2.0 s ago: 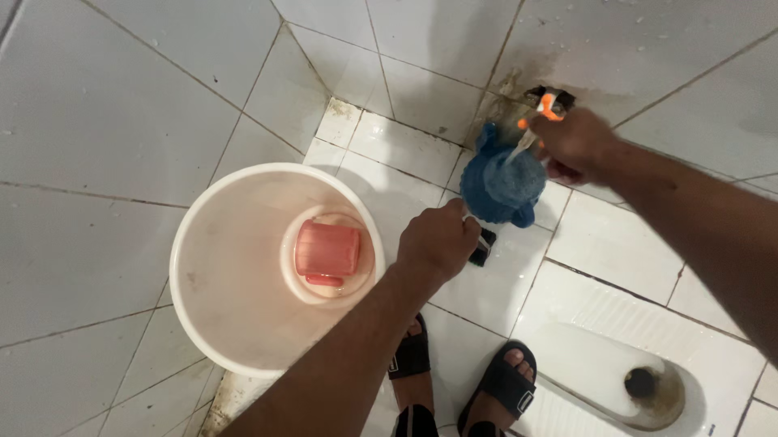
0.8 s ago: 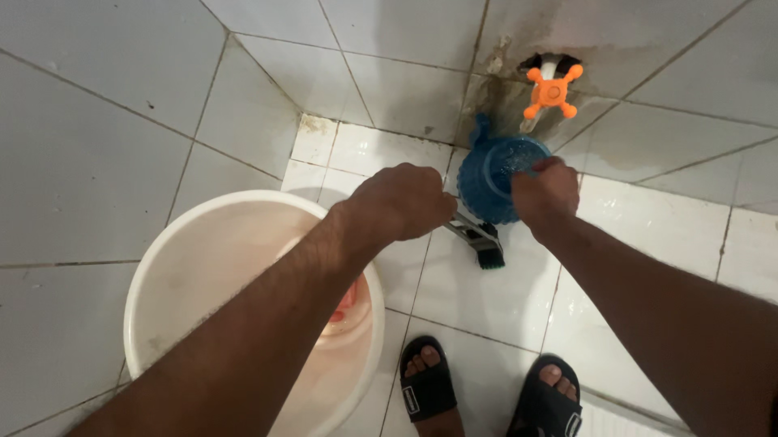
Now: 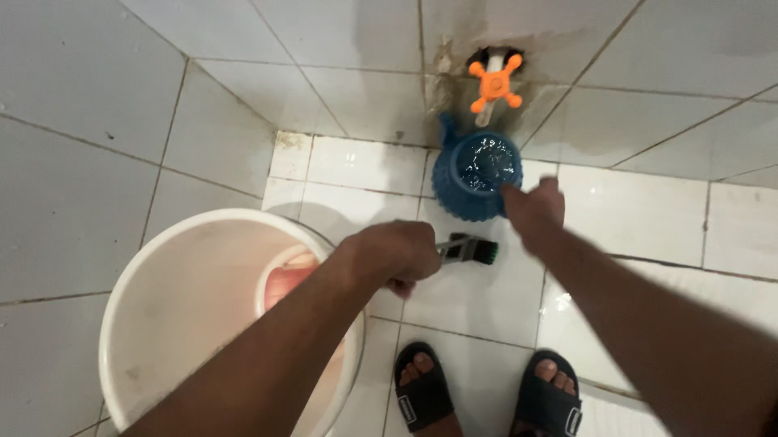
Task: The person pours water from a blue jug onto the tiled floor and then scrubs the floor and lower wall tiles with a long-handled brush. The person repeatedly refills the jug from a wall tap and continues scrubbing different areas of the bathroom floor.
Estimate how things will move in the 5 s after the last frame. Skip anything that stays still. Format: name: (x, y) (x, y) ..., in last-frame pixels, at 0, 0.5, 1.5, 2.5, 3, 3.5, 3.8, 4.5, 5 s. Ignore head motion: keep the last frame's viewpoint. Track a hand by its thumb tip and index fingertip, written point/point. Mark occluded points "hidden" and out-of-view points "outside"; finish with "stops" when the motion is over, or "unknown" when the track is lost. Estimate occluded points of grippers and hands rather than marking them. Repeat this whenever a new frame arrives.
blue plastic jug: (477, 174) (477, 174) (477, 174) (467, 197) (604, 255) outside outside outside outside
grey long-handled scrub brush: (450, 250) (539, 304) (522, 289) (491, 335) (477, 370) (524, 358) (564, 346) outside outside
left hand: (417, 264)/(412, 281) (532, 256)/(515, 283) (537, 316)/(530, 331) (462, 407)/(456, 370) (454, 394)/(441, 395) (499, 368)/(489, 374) (536, 349)/(522, 356) (766, 374)/(743, 375) outside
right hand: (504, 187)/(543, 183) (524, 278)/(517, 288) (551, 253)/(563, 233) (489, 202)/(490, 201) (620, 243)/(620, 247) outside outside outside outside

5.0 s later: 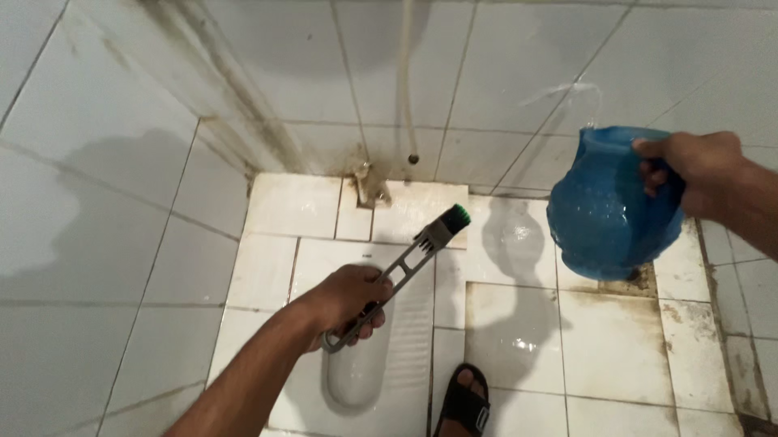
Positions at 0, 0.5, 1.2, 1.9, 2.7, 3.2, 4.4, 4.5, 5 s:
blue plastic jug: (613, 204) (625, 213) (587, 262) (651, 210) outside outside outside outside outside
grey long-handled scrub brush: (402, 269) (430, 263) (379, 282) (390, 258) (494, 232) (530, 214) (611, 187) (624, 191) (669, 206)
left hand: (386, 287)/(383, 301) (416, 277)/(415, 288) (363, 293)/(363, 305) (375, 274)/(373, 285) (477, 242)/(469, 252) (513, 220)/(505, 233) (597, 190)/(587, 203) (614, 194)/(600, 208) (654, 207)/(639, 217)
right hand: (637, 150)/(649, 155) (634, 175)/(646, 185) (597, 224)/(611, 230) (685, 156)/(700, 176) outside outside outside outside outside

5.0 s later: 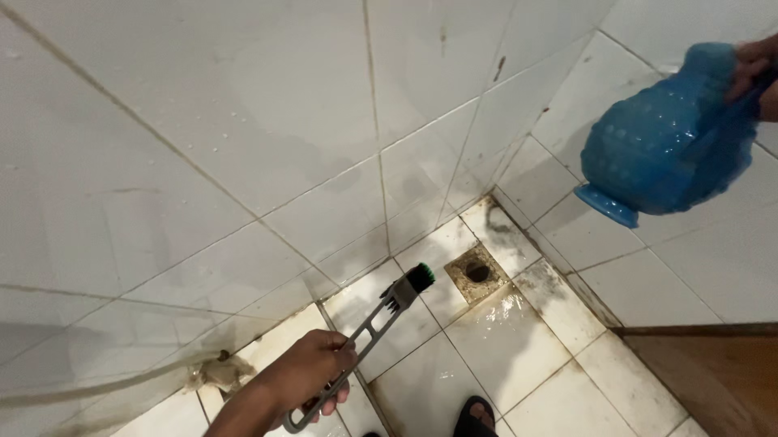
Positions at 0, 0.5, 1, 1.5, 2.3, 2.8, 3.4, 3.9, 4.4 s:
blue plastic jug: (667, 137) (706, 190) (758, 298) outside outside (665, 215) (564, 201) (585, 194) (757, 265)
grey long-handled scrub brush: (367, 336) (358, 302) (402, 279) (411, 230) (409, 231) (379, 233) (319, 277) (319, 285) (374, 265)
left hand: (354, 354)/(351, 369) (344, 314)/(338, 330) (385, 285)/(379, 298) (395, 230)/(384, 245) (386, 232)/(378, 246) (363, 233)/(359, 248) (303, 274)/(298, 290) (305, 280)/(298, 293) (358, 255)/(353, 272)
right hand: (711, 44)/(706, 49) outside outside outside outside (687, 130)/(705, 146) (552, 148)/(576, 130) (615, 116)/(630, 126) outside

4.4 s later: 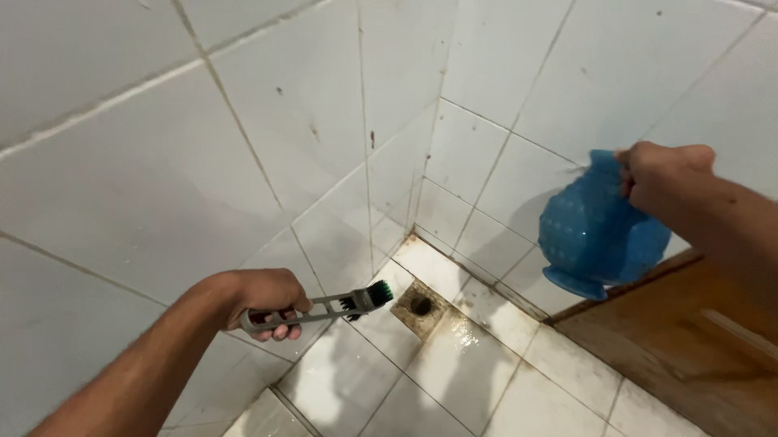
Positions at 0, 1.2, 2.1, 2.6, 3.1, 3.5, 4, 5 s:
blue plastic jug: (602, 228) outside outside outside outside outside outside outside
grey long-handled scrub brush: (320, 308) (503, 340) outside outside outside outside outside (409, 413)
left hand: (303, 303)/(303, 320) (492, 329)/(476, 341) outside outside outside outside outside (393, 413)/(384, 430)
right hand: (625, 156)/(628, 166) outside outside outside outside outside outside outside

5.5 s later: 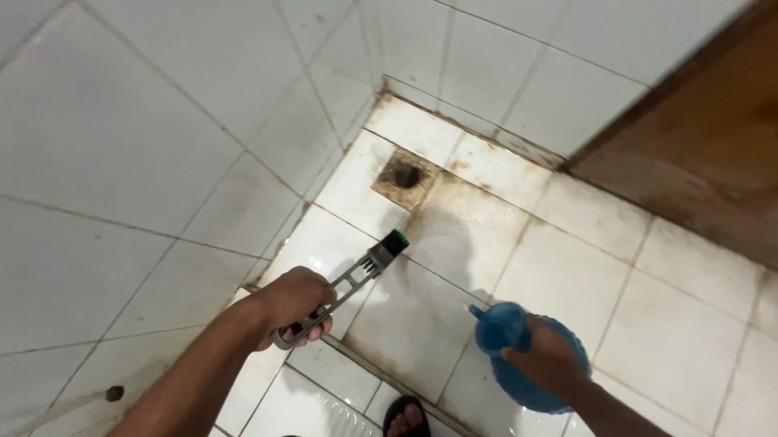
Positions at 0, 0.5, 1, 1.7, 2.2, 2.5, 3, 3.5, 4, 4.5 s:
blue plastic jug: (535, 358) (428, 182) (400, 115) (437, 297) (380, 401) (375, 410) outside stops
grey long-handled scrub brush: (348, 285) (244, 277) (238, 325) outside outside outside (232, 405) (264, 363) (328, 242) (219, 181)
left hand: (328, 298)/(326, 312) (232, 296)/(230, 310) (225, 344)/(230, 360) outside outside outside (240, 427)/(256, 431) (271, 426)/(280, 390) outside outside
right hand: (504, 351)/(523, 318) (407, 134)/(437, 145) (362, 79)/(399, 74) (448, 285)/(453, 282) (408, 409)/(412, 375) (402, 421)/(410, 388) (325, 395)/(329, 397) (279, 372)/(278, 382) (334, 241)/(334, 260) (217, 197)/(227, 216)

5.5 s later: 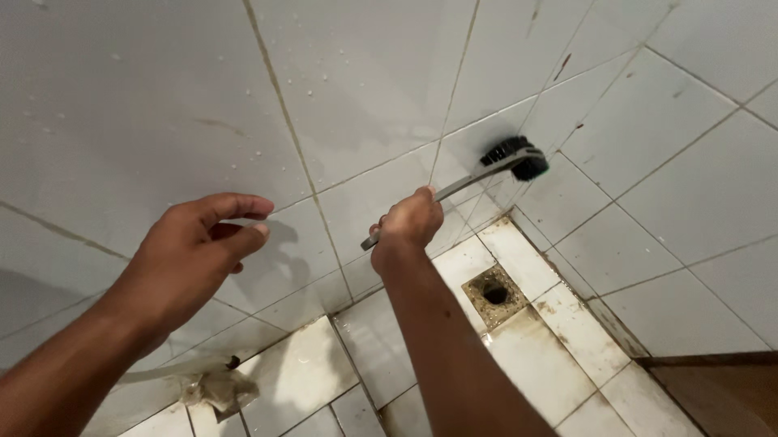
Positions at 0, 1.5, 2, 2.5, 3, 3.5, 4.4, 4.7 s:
grey long-handled scrub brush: (459, 186) (357, 325) (330, 338) (349, 335) (374, 335) (345, 351) (370, 307) (369, 293)
left hand: (259, 234)/(263, 217) (290, 292)/(293, 280) (297, 291)/(299, 277) (298, 294)/(300, 280) (302, 292)/(304, 280) (302, 290)/(304, 278) (292, 283)/(294, 270) (290, 279)/(289, 268)
right hand: (428, 196)/(407, 203) (336, 345)/(324, 358) (319, 343)/(310, 348) (342, 348)/(333, 355) (362, 355)/(360, 373) (341, 363)/(338, 373) (364, 316)/(356, 327) (360, 300)/(345, 312)

